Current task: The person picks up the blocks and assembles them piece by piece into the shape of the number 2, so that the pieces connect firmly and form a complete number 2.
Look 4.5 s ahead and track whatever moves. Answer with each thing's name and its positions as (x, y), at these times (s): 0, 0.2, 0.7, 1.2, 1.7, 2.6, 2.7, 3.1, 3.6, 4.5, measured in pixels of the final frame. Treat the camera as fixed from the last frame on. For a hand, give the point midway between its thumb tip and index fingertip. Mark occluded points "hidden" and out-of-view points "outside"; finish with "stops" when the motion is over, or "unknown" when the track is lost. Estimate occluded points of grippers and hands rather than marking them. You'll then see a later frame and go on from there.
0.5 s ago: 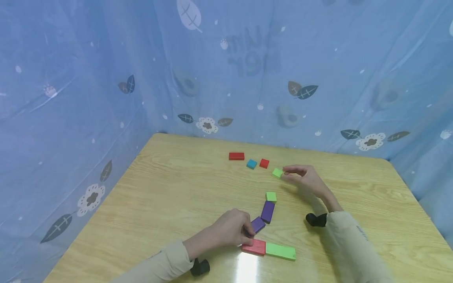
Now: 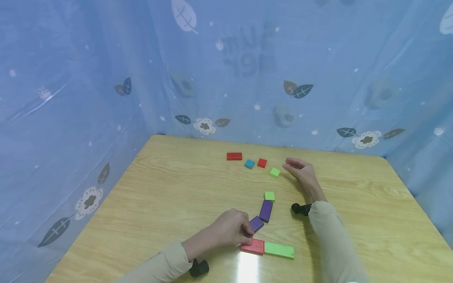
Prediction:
small green square block: (275, 172) (275, 172) (275, 172) (278, 170) (280, 166) (277, 166) (276, 167) (270, 172) (267, 183) (265, 186)
right hand: (287, 163) (285, 165) (279, 171) (284, 172) (285, 168) (281, 168) (280, 169) (275, 175) (272, 184) (268, 186)

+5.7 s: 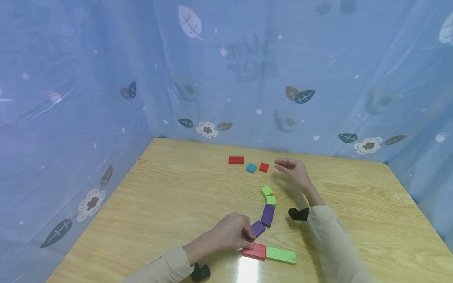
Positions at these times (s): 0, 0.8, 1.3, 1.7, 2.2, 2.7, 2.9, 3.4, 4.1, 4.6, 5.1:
small red square block: (264, 167) (264, 167) (263, 166) (264, 167) (267, 163) (269, 160) (268, 162) (263, 168) (260, 179) (259, 182) (257, 184)
right hand: (278, 165) (275, 156) (270, 163) (269, 169) (271, 167) (273, 163) (272, 163) (267, 170) (264, 180) (261, 182) (259, 183)

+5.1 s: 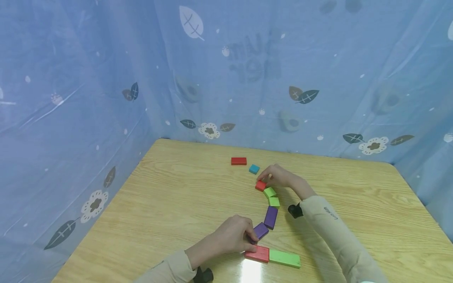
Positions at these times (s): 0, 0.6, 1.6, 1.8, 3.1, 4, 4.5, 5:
small blue square block: (254, 169) (254, 169) (254, 169) (254, 169) (253, 168) (256, 159) (261, 164) (256, 171)
right hand: (262, 184) (264, 180) (274, 154) (270, 157) (256, 170) (259, 161) (264, 166) (259, 173)

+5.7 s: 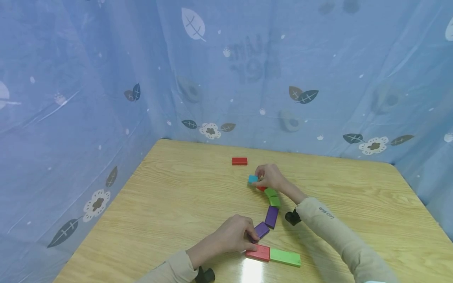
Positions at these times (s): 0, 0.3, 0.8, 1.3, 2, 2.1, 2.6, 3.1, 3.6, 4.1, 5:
right hand: (256, 183) (255, 184) (255, 186) (257, 184) (272, 161) (274, 160) (286, 171) (289, 192) (288, 223) (290, 250) (287, 264)

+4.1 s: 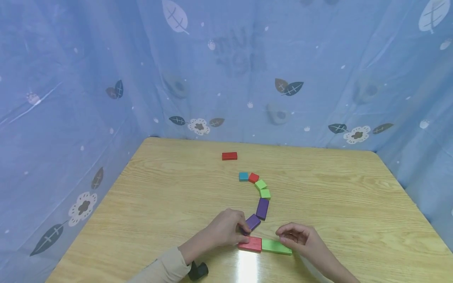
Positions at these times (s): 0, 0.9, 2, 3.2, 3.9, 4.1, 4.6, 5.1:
left hand: (251, 239) (251, 239) (244, 191) (226, 163) (219, 150) (219, 150) (223, 153) (227, 157)
right hand: (280, 239) (278, 253) stops

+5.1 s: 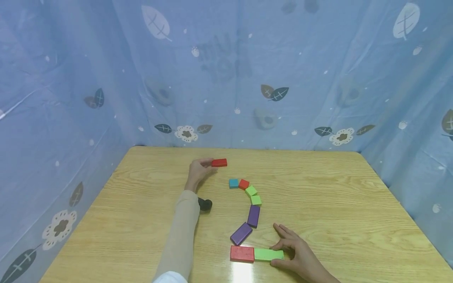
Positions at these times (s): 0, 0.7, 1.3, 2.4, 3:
red rectangular block: (219, 163) (221, 164) (217, 167) (217, 179) (222, 188)
left hand: (216, 164) (220, 165) (216, 168) (217, 181) (221, 190)

